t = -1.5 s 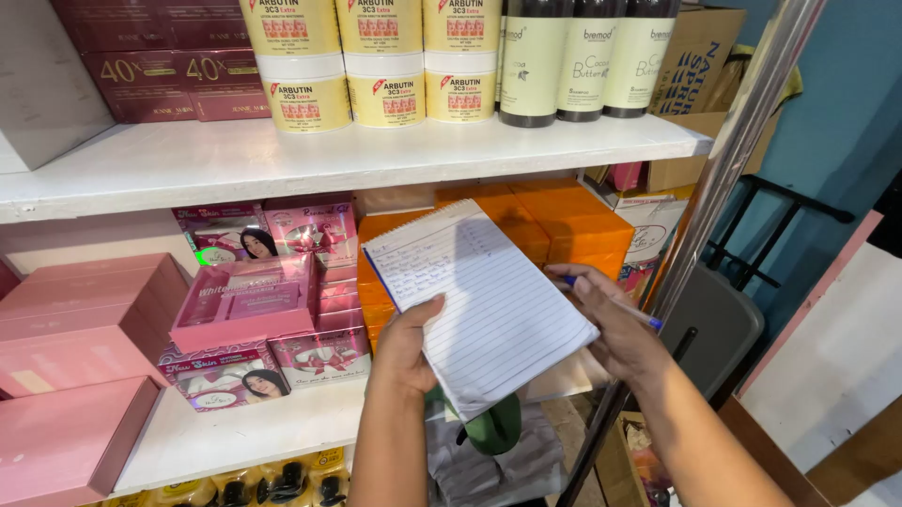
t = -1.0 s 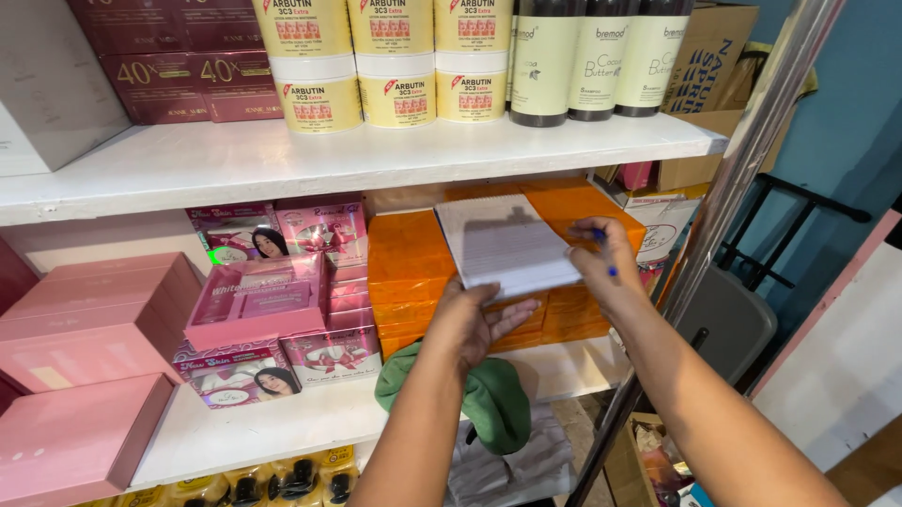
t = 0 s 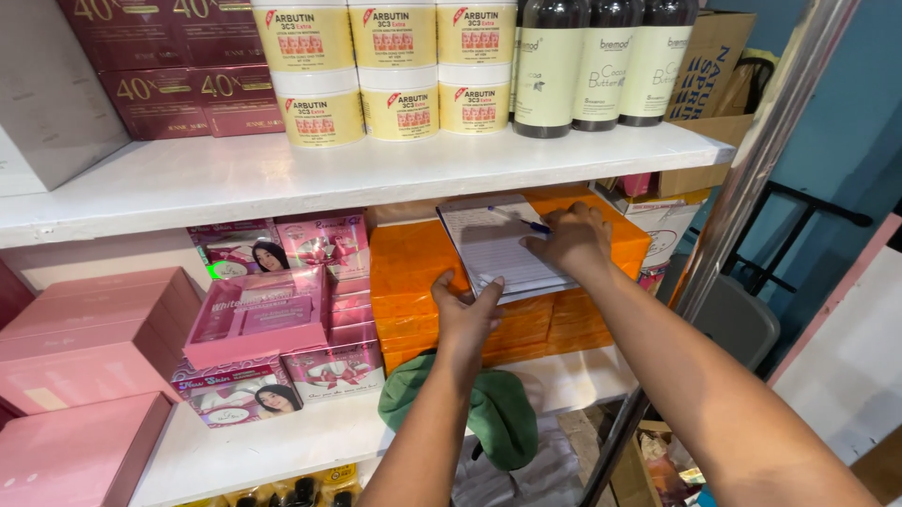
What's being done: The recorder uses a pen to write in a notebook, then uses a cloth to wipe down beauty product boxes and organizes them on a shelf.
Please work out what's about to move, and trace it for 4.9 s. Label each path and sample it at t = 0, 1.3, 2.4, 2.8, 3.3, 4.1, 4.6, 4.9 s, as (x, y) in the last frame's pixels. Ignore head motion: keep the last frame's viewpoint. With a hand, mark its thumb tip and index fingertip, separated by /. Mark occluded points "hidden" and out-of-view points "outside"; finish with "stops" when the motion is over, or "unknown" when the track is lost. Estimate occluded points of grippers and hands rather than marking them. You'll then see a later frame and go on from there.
lined notebook: (505, 246) (519, 237) (402, 260) (416, 256) (410, 258) (370, 277) stops
blue pen: (524, 221) (508, 237) (465, 227) (460, 247) (470, 264) (436, 277) stops
green cloth: (482, 408) (482, 408) (482, 408) (482, 408) (482, 408) (449, 402) (362, 447) (362, 452)
left hand: (500, 283)/(455, 272) (531, 297)/(506, 253) (373, 278)/(376, 264) (430, 294)/(381, 258) (411, 312)/(359, 274) (344, 449)/(334, 419) (303, 487)/(295, 459) (294, 485)/(298, 459)
right hand: (521, 245)/(546, 220) (540, 260)/(526, 243) (492, 254)/(479, 231) (479, 280)/(477, 258) (470, 275)/(480, 264) (429, 412)/(464, 369) (309, 495)/(327, 443) (355, 494)/(351, 451)

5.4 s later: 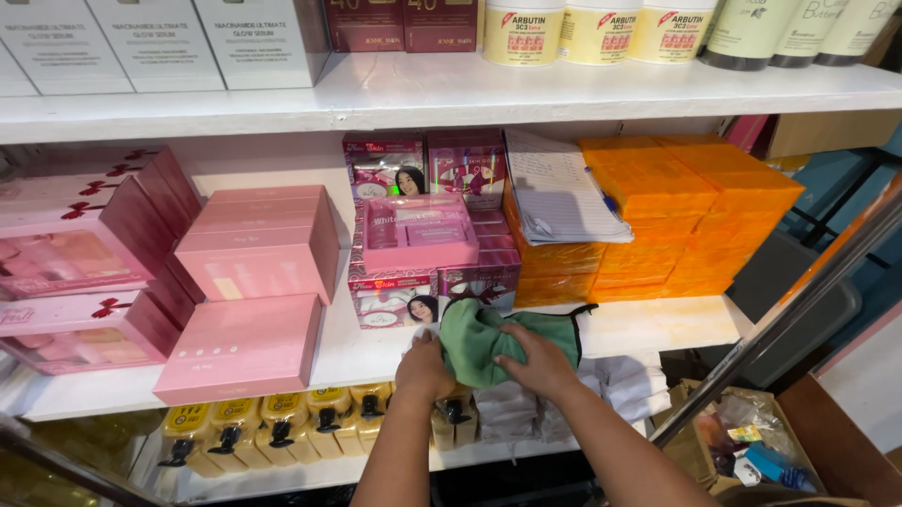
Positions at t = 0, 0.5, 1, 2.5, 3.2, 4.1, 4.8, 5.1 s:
green cloth: (500, 344) (451, 351) (425, 350) (527, 246) (595, 324) (519, 303) (580, 320) (596, 295)
flat pink box: (242, 346) (268, 338) (289, 329) (470, 322) (483, 302) (468, 300) (483, 297) (505, 300)
left hand: (447, 373)/(439, 336) (356, 361)/(340, 312) (323, 361)/(328, 310) (440, 368)/(413, 302) (493, 373)/(468, 326) (477, 361)/(472, 310) (406, 291)/(421, 282) (459, 310)/(445, 282)
right hand: (497, 361)/(501, 328) (477, 322)/(475, 313) (449, 315)/(453, 308) (499, 300)/(559, 239) (583, 328)/(561, 312) (494, 380)/(522, 310) (563, 341)/(568, 292) (587, 323)/(586, 289)

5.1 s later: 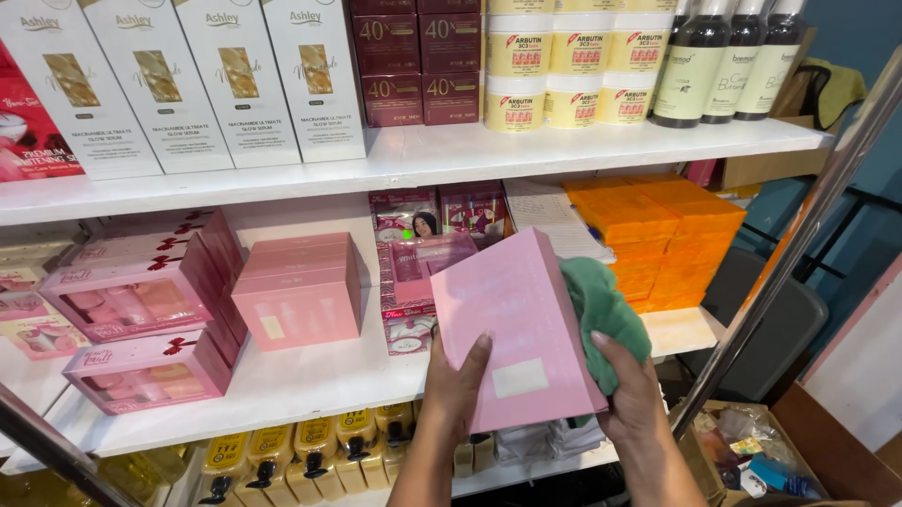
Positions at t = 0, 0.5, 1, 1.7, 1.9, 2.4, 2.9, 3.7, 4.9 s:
green cloth: (603, 313) (545, 423) (560, 279) (578, 300) (544, 314) (578, 345) (609, 367) (628, 366) (456, 316)
flat pink box: (516, 331) (514, 332) (511, 364) (512, 369) (499, 372) (530, 387) (561, 385) (575, 349) (540, 335)
left hand: (490, 333)/(471, 312) (488, 332)/(463, 322) (489, 362)/(530, 383) (422, 360)/(492, 369) (485, 380)/(485, 369) (508, 402)/(518, 390) (522, 385)/(533, 387) (554, 392)/(506, 335) (332, 301)/(312, 251)
right hand: (598, 337)/(593, 310) (589, 366)/(551, 356) (563, 325)/(560, 283) (565, 324)/(560, 300) (541, 352)/(558, 303) (570, 379)/(588, 343) (605, 402)/(617, 361) (611, 386)/(648, 361) (481, 325)/(490, 281)

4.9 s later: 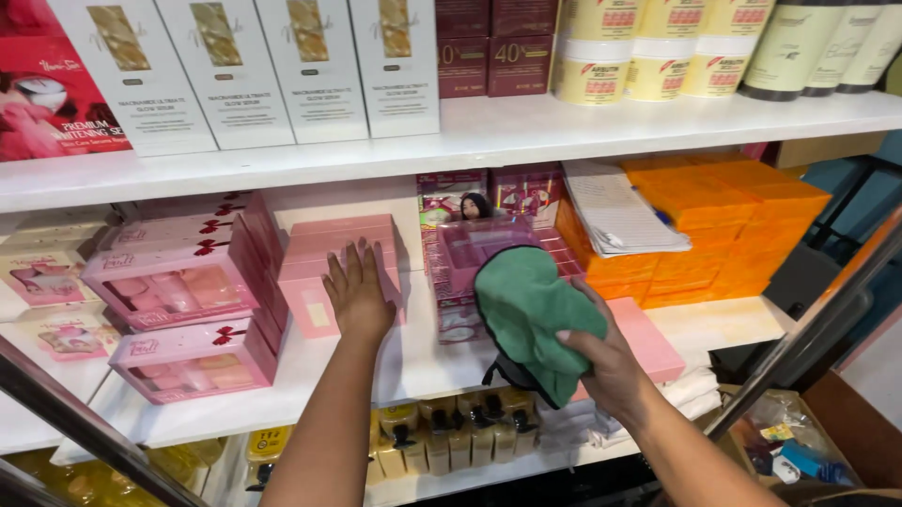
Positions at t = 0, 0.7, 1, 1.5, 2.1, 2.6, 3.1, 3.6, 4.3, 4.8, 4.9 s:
green cloth: (536, 321) (507, 306) (503, 306) (683, 304) (821, 288) (727, 283) (737, 278) (703, 285) (725, 354) (723, 378) (686, 394)
flat pink box: (335, 296) (337, 316) (407, 358) (605, 399) (694, 347) (709, 386) (709, 357) (687, 346) (686, 307) (722, 313) (703, 309)
left hand: (387, 297)/(366, 245) (366, 296)/(369, 287) (438, 356)/(430, 304) (638, 388)/(613, 303) (670, 329)/(634, 281) (682, 364)/(658, 303) (674, 338)/(634, 289) (647, 340)/(603, 307) (641, 345)/(546, 329) (607, 331)/(558, 307) (590, 326)/(557, 303)
right hand: (567, 333)/(570, 283) (525, 319)/(532, 283) (513, 361)/(530, 299) (663, 372)/(696, 297) (738, 340)/(865, 268) (729, 346)/(739, 264) (711, 320)/(759, 267) (674, 324)/(696, 276) (700, 363)/(698, 332) (762, 333)/(695, 307) (733, 356)/(675, 329)

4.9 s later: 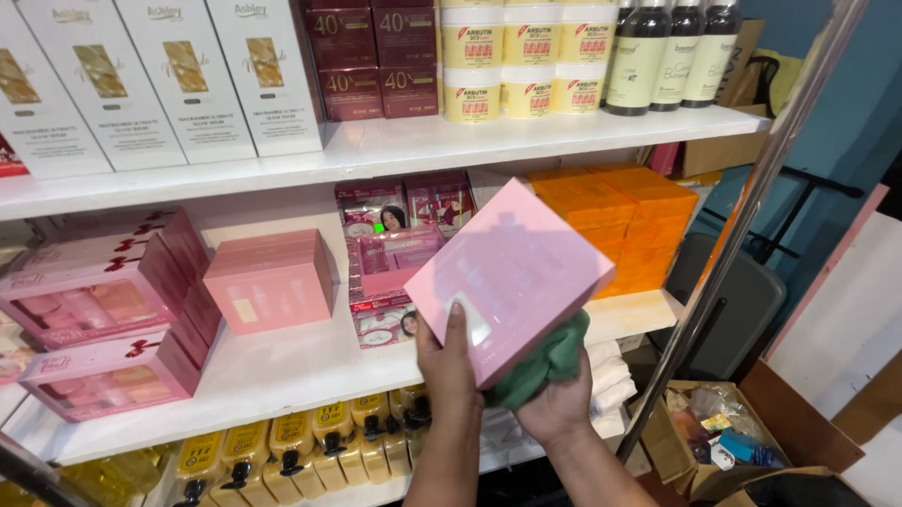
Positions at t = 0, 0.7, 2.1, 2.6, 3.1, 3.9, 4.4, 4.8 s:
green cloth: (543, 363) (458, 318) (600, 313) (510, 291) (406, 269) (414, 276) (430, 306) (570, 281)
flat pink box: (510, 282) (569, 323) (526, 325) (486, 306) stops
flat pink box: (269, 296) (269, 296) (269, 296) (269, 296) (267, 284) (271, 306) (362, 363) (487, 339)
left hand: (459, 309)/(443, 293) (495, 323)/(500, 316) (528, 380)/(474, 324) (403, 311)/(388, 286) (328, 302)/(305, 246) (314, 306)/(309, 280) (402, 371)/(414, 301) (520, 334)/(486, 249)
right hand: (576, 328)/(537, 310) (591, 315)/(544, 301) (587, 340)/(616, 312) (506, 317)/(518, 281) (417, 276)/(412, 258) (437, 270)/(427, 261) (434, 371)/(449, 288) (566, 334)/(583, 280)

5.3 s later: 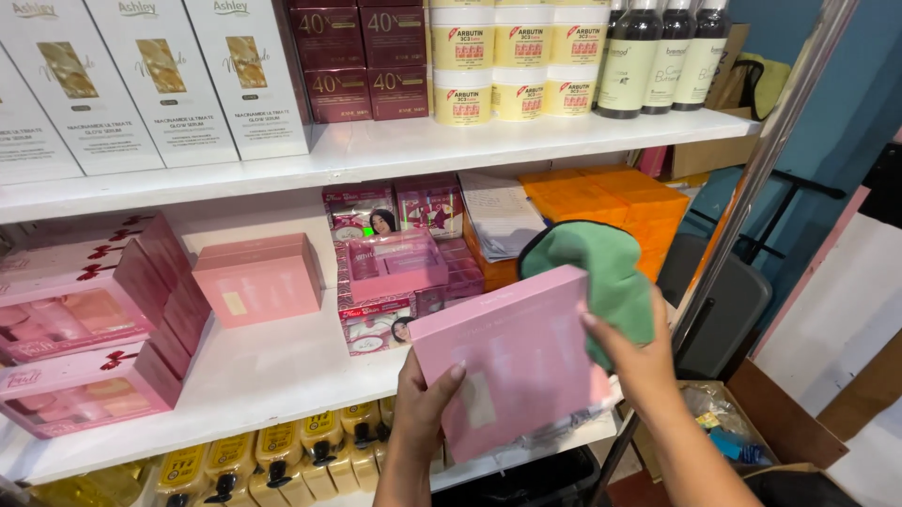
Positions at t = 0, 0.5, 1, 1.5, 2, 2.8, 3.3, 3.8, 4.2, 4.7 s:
green cloth: (599, 279) (492, 338) (474, 352) (523, 325) (568, 301) (611, 329) (591, 353) (649, 311) (550, 371) (473, 316)
flat pink box: (507, 363) (481, 416) (491, 424) (452, 313) (488, 339) (495, 306) (504, 308) (520, 300) (501, 280) (585, 333)
left hand: (459, 369)/(453, 336) (498, 382)/(479, 344) (504, 385)/(490, 340) (458, 317)/(439, 308) (483, 337)/(468, 320) (426, 299)/(430, 290) (530, 380)/(465, 355) (488, 362)/(451, 317) (462, 312)/(443, 293) (514, 341)/(520, 334)
right hand: (589, 321)/(618, 281) (500, 387)/(506, 317) (481, 391)/(486, 327) (504, 381)/(544, 335) (541, 329)/(588, 293) (615, 330)/(596, 317) (564, 363)/(576, 338) (668, 314)/(624, 286) (582, 360)/(558, 333) (608, 322)/(562, 310)

